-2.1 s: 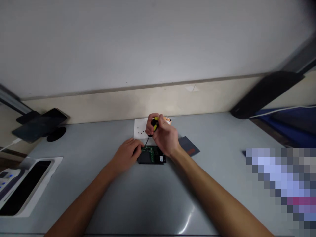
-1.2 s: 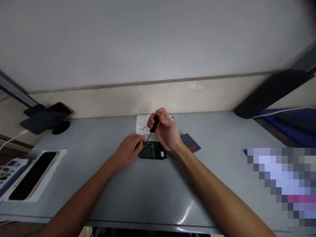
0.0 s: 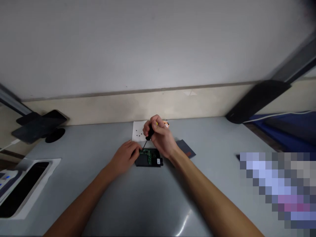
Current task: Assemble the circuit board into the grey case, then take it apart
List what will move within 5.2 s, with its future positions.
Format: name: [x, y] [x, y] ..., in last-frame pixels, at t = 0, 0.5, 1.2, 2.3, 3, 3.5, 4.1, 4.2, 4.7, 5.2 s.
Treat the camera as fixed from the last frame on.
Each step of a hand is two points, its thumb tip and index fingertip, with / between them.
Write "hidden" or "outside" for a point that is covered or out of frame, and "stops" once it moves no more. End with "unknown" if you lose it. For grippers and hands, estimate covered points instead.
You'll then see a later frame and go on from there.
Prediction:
black and yellow screwdriver: [150, 134] [151, 134] [150, 132] [152, 131] [186, 131] [191, 139] [182, 142] [182, 142] [183, 143] [178, 143]
green circuit board: [151, 157] [151, 157] [151, 157] [151, 157] [151, 157] [151, 157] [155, 154] [162, 165] [162, 180] [162, 180]
grey case with red logo: [184, 149] [184, 149] [184, 149] [184, 149] [184, 149] [181, 156] [174, 152] [174, 151] [174, 151] [169, 151]
small dark grey base plate: [143, 161] [143, 161] [143, 161] [143, 161] [143, 161] [143, 161] [151, 158] [151, 158] [152, 157] [147, 152]
left hand: [139, 149]/[142, 151] [138, 149]/[141, 151] [138, 148]/[141, 151] [140, 147]/[143, 148] [154, 137]/[154, 137] [157, 143]/[157, 137] [165, 164]/[167, 147] [171, 179]/[174, 157] [149, 162]/[154, 156] [138, 150]/[143, 151]
right hand: [151, 121]/[154, 125] [156, 117]/[154, 124] [162, 113]/[151, 123] [161, 112]/[153, 123] [176, 126]/[172, 134] [181, 143]/[179, 141] [173, 148]/[172, 142] [173, 148]/[172, 142] [175, 145]/[173, 144] [169, 144]/[167, 140]

